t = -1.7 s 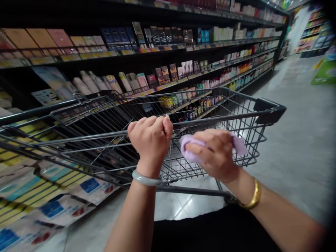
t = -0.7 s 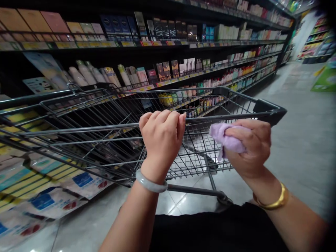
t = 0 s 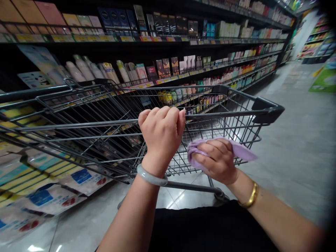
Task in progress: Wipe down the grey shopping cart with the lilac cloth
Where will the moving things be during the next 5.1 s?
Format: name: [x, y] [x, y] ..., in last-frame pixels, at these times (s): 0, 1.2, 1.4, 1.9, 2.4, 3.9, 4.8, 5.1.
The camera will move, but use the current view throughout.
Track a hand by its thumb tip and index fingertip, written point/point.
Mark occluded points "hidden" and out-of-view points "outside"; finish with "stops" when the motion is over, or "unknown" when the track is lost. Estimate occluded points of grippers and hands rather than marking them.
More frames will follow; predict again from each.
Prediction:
lilac cloth: [205, 150] [194, 144] [187, 153] [187, 149] [171, 152] [174, 166] [176, 178] [166, 181]
left hand: [184, 112]/[177, 124] [166, 135]/[171, 138] [154, 143]/[160, 140] [143, 135]/[145, 137] stops
right hand: [200, 152]/[198, 152] [186, 148]/[183, 145] [179, 159]/[174, 157] [180, 154]/[175, 153] [164, 163]/[159, 161] [162, 178]/[159, 181] [170, 180]/[163, 178] [172, 179]/[160, 169]

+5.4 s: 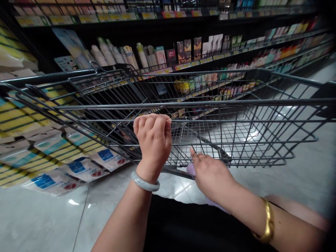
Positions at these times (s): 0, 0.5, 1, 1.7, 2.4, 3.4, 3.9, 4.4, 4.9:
lilac cloth: [193, 172] [188, 171] [200, 180] [202, 156] [204, 144] [209, 142] [217, 140] [228, 133] [213, 130]
right hand: [201, 170]/[190, 153] [194, 170]/[183, 152] [203, 176]/[193, 153] [186, 166]/[184, 167] [202, 149]/[199, 147] [209, 148]/[205, 146] [216, 145]/[216, 143] [217, 140]/[215, 137] [203, 137]/[203, 133]

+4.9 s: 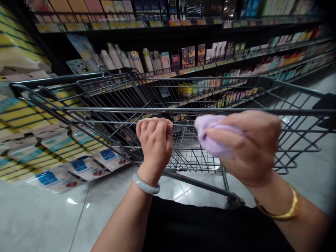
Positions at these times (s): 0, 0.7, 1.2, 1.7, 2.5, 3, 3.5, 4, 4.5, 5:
lilac cloth: [214, 134] [215, 140] [216, 146] [240, 140] [246, 133] [253, 129] [212, 131] [178, 125] [186, 139] [190, 138]
grey wire shopping cart: [186, 122] [186, 123] [187, 123] [187, 123] [186, 124] [185, 126] [188, 124] [187, 124] [188, 118] [191, 118]
left hand: [170, 125]/[171, 129] [170, 125]/[170, 129] [170, 126]/[171, 129] [170, 126]/[171, 129] [173, 126]/[175, 131] [154, 124]/[158, 126] [163, 125]/[165, 131] [168, 131]/[175, 132] [157, 128]/[162, 120] [165, 125]/[172, 118]
right hand: [205, 141]/[204, 137] [215, 144]/[214, 141] [216, 151]/[216, 149] [238, 140]/[242, 137] [235, 133]/[241, 126] [247, 124]/[253, 117] [210, 127]/[209, 121] [178, 121]/[171, 113] [186, 139]/[181, 138] [176, 149]/[172, 148]

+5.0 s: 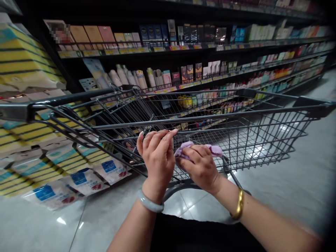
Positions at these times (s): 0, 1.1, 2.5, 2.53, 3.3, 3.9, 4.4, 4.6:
lilac cloth: [193, 150] [168, 153] [159, 137] [165, 134] [156, 144] [162, 141] [165, 143] [162, 147]
grey wire shopping cart: [194, 132] [197, 129] [183, 129] [184, 129] [191, 129] stops
left hand: [170, 138]/[176, 131] [151, 146]/[156, 139] [141, 143]/[144, 132] [141, 143]/[145, 132] [142, 146]/[145, 132] [142, 142]/[146, 130] [144, 141]/[147, 132] [145, 141]/[147, 132]
right hand: [180, 160]/[176, 160] [167, 154]/[162, 153] [162, 139]/[157, 135] [165, 136]/[161, 132] [157, 144]/[151, 141] [161, 143]/[156, 141] [164, 145]/[159, 142] [160, 152]/[156, 150]

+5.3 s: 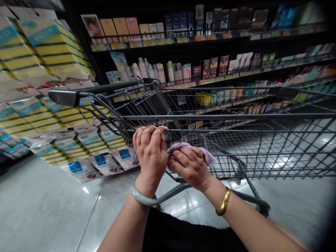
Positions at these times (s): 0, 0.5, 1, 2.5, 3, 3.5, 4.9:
lilac cloth: [186, 151] [185, 158] [185, 159] [185, 159] [185, 158] [185, 152] [124, 129]
grey wire shopping cart: [214, 130] [213, 129] [213, 129] [211, 129] [212, 129] [212, 130] [189, 137]
left hand: [162, 137]/[165, 128] [162, 137]/[165, 128] [162, 137]/[166, 128] [164, 138]/[166, 128] [164, 138]/[166, 128] [162, 139]/[165, 128] [129, 141]/[115, 135]
right hand: [173, 161]/[169, 160] [170, 169]/[166, 171] [169, 171]/[165, 172] [172, 168]/[168, 168] [169, 168]/[167, 168] [174, 159]/[170, 158] [121, 131]/[120, 129]

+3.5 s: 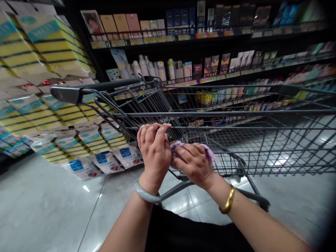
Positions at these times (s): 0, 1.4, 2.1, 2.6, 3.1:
lilac cloth: [188, 149] [128, 126] [151, 149] [174, 163] [189, 167]
grey wire shopping cart: [215, 127] [193, 134] [198, 133] [205, 134] [218, 133]
left hand: [165, 136]/[169, 126] [132, 139]/[118, 132] [141, 139]/[147, 134] [149, 141]/[154, 140] [170, 161]/[164, 173]
right hand: [177, 156]/[173, 156] [125, 128]/[123, 126] [150, 159]/[145, 156] [173, 167]/[168, 166] [194, 164]/[185, 162]

